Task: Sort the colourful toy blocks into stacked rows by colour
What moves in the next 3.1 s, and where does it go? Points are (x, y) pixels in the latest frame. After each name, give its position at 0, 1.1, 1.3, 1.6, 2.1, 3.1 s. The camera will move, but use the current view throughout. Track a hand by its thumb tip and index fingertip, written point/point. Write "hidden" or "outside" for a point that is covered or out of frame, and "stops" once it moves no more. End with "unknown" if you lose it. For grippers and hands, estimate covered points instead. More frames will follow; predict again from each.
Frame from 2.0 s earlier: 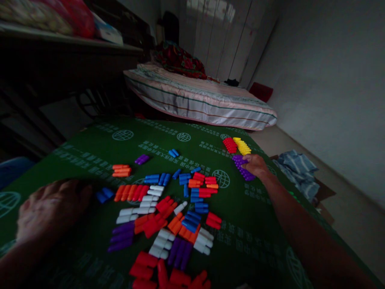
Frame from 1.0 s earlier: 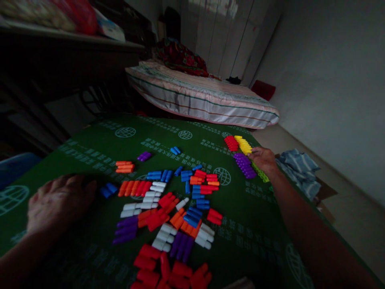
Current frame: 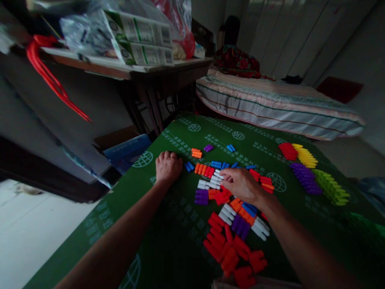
orange toy block: (213, 194) (213, 194) (213, 194) (213, 194) (213, 194) (204, 186)
right hand: (220, 183)/(215, 178) (227, 191)/(224, 191) (223, 189)/(220, 190) (219, 186)/(216, 186) (214, 173)/(210, 172) (190, 218)/(190, 206)

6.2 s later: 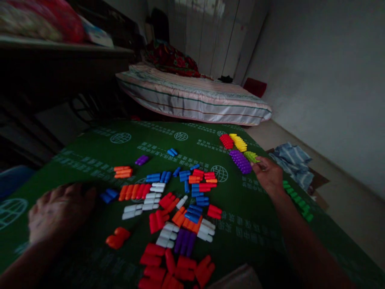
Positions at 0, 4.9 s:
purple toy block: (185, 242) (246, 167)
right hand: (252, 163)/(253, 160) (245, 162)/(243, 151)

